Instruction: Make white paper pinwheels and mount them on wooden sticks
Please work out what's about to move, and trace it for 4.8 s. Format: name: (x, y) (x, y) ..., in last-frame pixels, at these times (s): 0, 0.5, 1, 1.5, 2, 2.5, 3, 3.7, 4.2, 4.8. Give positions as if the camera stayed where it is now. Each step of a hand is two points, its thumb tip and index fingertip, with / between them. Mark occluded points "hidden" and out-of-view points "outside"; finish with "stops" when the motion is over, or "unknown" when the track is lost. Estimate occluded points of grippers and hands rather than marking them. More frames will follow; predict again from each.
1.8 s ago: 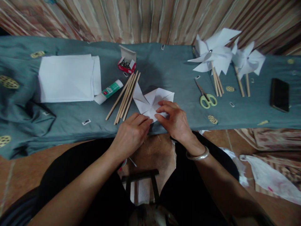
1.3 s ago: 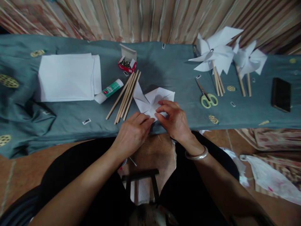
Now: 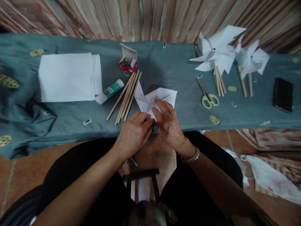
white paper pinwheel: (153, 104) (154, 104) (154, 106) (158, 107) (167, 109) (166, 108) stops
left hand: (151, 125)/(153, 123) (151, 126)/(153, 123) (151, 125)/(154, 123) (149, 124)/(154, 120) (149, 115)/(155, 110) (169, 133)/(170, 126) (163, 130)/(165, 128) stops
right hand: (157, 119)/(148, 112) (157, 119)/(149, 110) (172, 107)/(164, 94) (179, 101)/(177, 93) (189, 112)/(188, 110) (197, 116)/(191, 115) (185, 125)/(178, 116) (170, 119)/(167, 119) (167, 117)/(168, 119) (167, 116)/(168, 119)

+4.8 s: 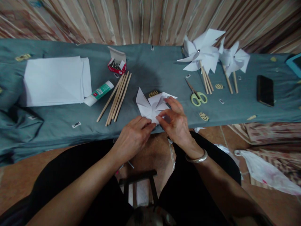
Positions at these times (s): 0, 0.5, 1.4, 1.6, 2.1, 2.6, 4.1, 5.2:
white paper pinwheel: (153, 109) (153, 109) (153, 108) (152, 108) (153, 108) (152, 108) (151, 109) (137, 110)
left hand: (152, 130)/(156, 126) (152, 130)/(157, 125) (151, 129)/(156, 124) (151, 130)/(156, 125) (152, 130)/(156, 126) (151, 130)/(155, 126) (136, 110)/(135, 105) (128, 105)/(137, 105)
right hand: (157, 116)/(158, 118) (158, 116)/(154, 115) (157, 116)/(153, 115) (158, 117)/(153, 114) (158, 116)/(151, 113) (158, 116)/(150, 112) (157, 118)/(150, 116) (132, 140)/(137, 112)

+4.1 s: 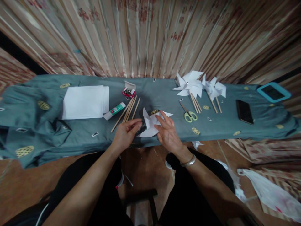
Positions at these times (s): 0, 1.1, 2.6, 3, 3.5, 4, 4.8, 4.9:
white paper pinwheel: (153, 124) (145, 123) (146, 121) (146, 122) (146, 123) (148, 121) (145, 120) (144, 120)
left hand: (143, 124)/(142, 120) (140, 119)/(144, 120) (150, 126)/(146, 121) (149, 126)/(145, 121) (150, 127)/(147, 122) (149, 124)/(146, 120) (145, 122)/(143, 116) (146, 121)/(143, 116)
right hand: (158, 131)/(153, 129) (139, 146)/(144, 125) (144, 143)/(145, 123) (142, 144)/(144, 125) (144, 141)/(145, 125) (160, 122)/(171, 103) (163, 123)/(161, 117) (159, 130)/(153, 127)

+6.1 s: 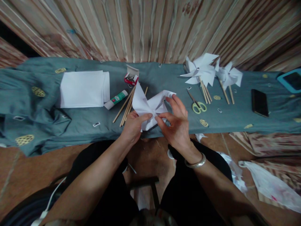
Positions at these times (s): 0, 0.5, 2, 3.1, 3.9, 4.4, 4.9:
white paper pinwheel: (152, 109) (152, 110) (157, 113) (153, 111) (157, 113) stops
right hand: (158, 116)/(158, 120) (157, 117)/(158, 121) (157, 117)/(159, 116) (163, 116)/(168, 105) (167, 116)/(162, 114) (165, 118)/(158, 116) (163, 120)/(156, 117)

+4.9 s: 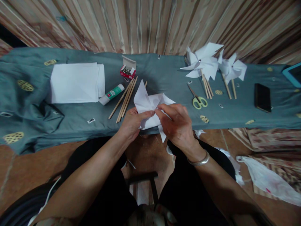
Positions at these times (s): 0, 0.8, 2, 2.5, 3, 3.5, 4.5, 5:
white paper pinwheel: (154, 109) (150, 105) (159, 106) (139, 93) (63, 68) (59, 65) (66, 66) (69, 66)
left hand: (156, 112)/(153, 108) (152, 107)/(148, 102) (162, 110)/(155, 106) (141, 97)/(134, 95) (68, 72)/(56, 68) (63, 69)/(58, 66) (69, 68)/(69, 69) (73, 69)/(73, 70)
right hand: (161, 116)/(153, 113) (162, 120)/(158, 104) (158, 109)/(162, 100) (163, 92)/(161, 93) (130, 69)/(127, 68) (133, 71)/(133, 71) (129, 72)/(129, 75) (129, 70)/(128, 72)

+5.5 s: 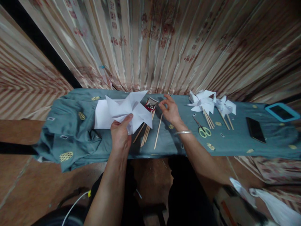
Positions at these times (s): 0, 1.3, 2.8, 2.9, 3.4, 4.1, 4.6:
white paper pinwheel: (131, 112) (165, 115) (178, 124) stops
small metal thumbtack: hidden (177, 126) (182, 128) stops
left hand: (135, 114)/(129, 112) (168, 118)/(162, 116) (183, 128)/(178, 124) stops
right hand: (160, 105)/(158, 106) (180, 128)/(177, 127) (183, 130)/(182, 129) stops

